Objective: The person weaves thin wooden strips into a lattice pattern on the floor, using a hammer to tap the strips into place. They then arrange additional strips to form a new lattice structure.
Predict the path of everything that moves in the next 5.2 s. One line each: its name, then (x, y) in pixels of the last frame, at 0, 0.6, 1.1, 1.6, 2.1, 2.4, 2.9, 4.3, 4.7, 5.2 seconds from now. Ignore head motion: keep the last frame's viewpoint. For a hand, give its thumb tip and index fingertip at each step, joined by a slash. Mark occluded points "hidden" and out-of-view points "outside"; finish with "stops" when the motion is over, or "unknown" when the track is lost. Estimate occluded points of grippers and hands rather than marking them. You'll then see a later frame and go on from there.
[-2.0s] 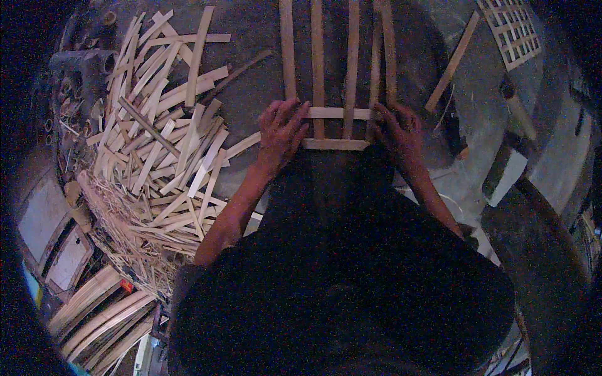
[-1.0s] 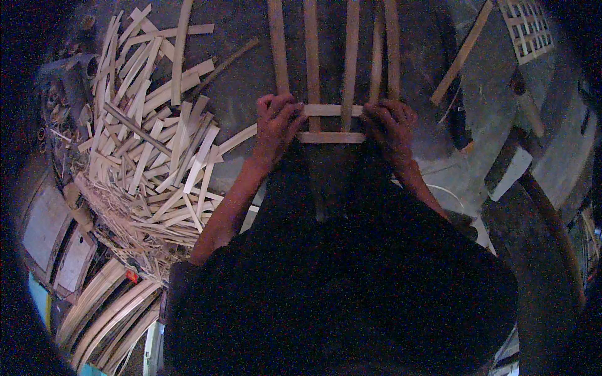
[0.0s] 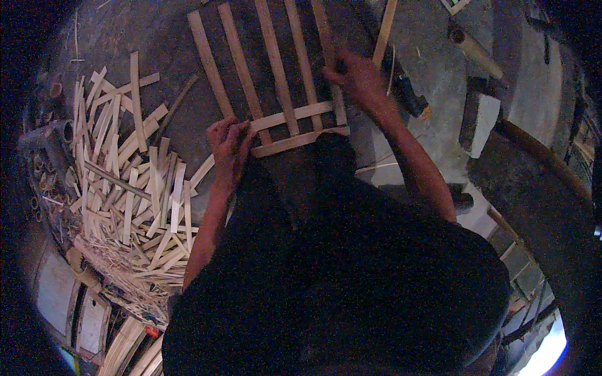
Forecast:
flat pale bamboo strip: (136, 102) (136, 102) (136, 102) (136, 102) (136, 102) (139, 94) (144, 76) (322, 3) (293, 6) (266, 3)
partly woven bamboo lattice: (280, 80) (280, 74) (284, 74) (283, 64) (282, 60) (282, 60) (282, 60) (278, 73) (282, 69) (275, 71)
left hand: (252, 133)/(245, 124) (255, 135)/(248, 123) (254, 149)/(230, 133) (253, 140)/(236, 129) (229, 135)/(212, 127) (159, 117)/(143, 115) (153, 111)/(152, 111) (321, 38)/(304, 39) (320, 42)/(304, 37) (242, 32)/(211, 27)
right hand: (321, 74)/(334, 59) (304, 78)/(309, 66) (284, 88)/(274, 75) (281, 70)/(280, 57) (305, 56)/(304, 36) (303, 61)/(299, 49) (295, 60)/(293, 41) (353, 33)/(349, 33) (344, 21)/(342, 22) (318, 5)/outside

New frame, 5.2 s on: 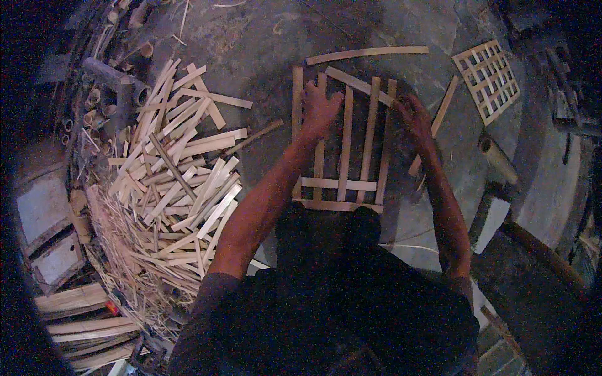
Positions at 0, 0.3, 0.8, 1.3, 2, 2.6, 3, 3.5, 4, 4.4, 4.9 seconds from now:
flat pale bamboo strip: (362, 86) (365, 87) (360, 87) (348, 94) (351, 107) (347, 146) (346, 155) (345, 159) (345, 162) (344, 161) (338, 161)
left hand: (332, 99)/(311, 82) (337, 74)/(328, 76) (324, 75)/(325, 77) (304, 87)/(295, 87) (316, 109)/(317, 99) (310, 148)/(312, 137) (310, 158)/(310, 147) (311, 157)/(310, 152) (308, 159)/(308, 150) (307, 173)/(299, 147) (310, 176)/(289, 150)
right hand: (397, 104)/(400, 98) (402, 103)/(402, 95) (407, 102)/(410, 94) (395, 102)/(395, 94) (391, 119)/(390, 106) (391, 156)/(389, 143) (391, 170)/(389, 152) (388, 174)/(387, 158) (386, 174)/(386, 162) (389, 179)/(402, 162) (380, 179)/(387, 158)

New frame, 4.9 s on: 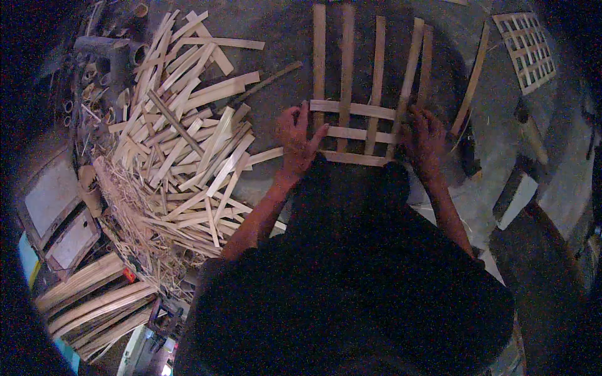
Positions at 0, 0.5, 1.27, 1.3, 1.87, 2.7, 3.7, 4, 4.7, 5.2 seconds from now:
flat pale bamboo strip: (357, 109) (366, 109) (360, 111) (360, 109) (369, 111) (383, 110) (373, 112) stops
machete with dark handle: (467, 141) (467, 141) (473, 124) (471, 121) (509, 99) (273, 84) (493, 108) (475, 129) (472, 140) (470, 148)
left hand: (325, 127)/(300, 99) (340, 138)/(334, 97) (321, 120)/(303, 106) (320, 118)/(303, 105) (330, 113)/(331, 107) (342, 109)/(352, 116) (313, 118)/(312, 111) (356, 112)/(350, 75) (365, 93)/(365, 59) (358, 91)/(364, 63)
right hand: (405, 130)/(413, 107) (394, 144)/(405, 106) (462, 136)/(474, 119) (462, 137)/(473, 120) (520, 137)/(525, 111) (413, 85)/(354, 75) (479, 155)/(487, 129) (463, 161)/(474, 143) (445, 92)/(449, 80) (410, 79)/(413, 80)

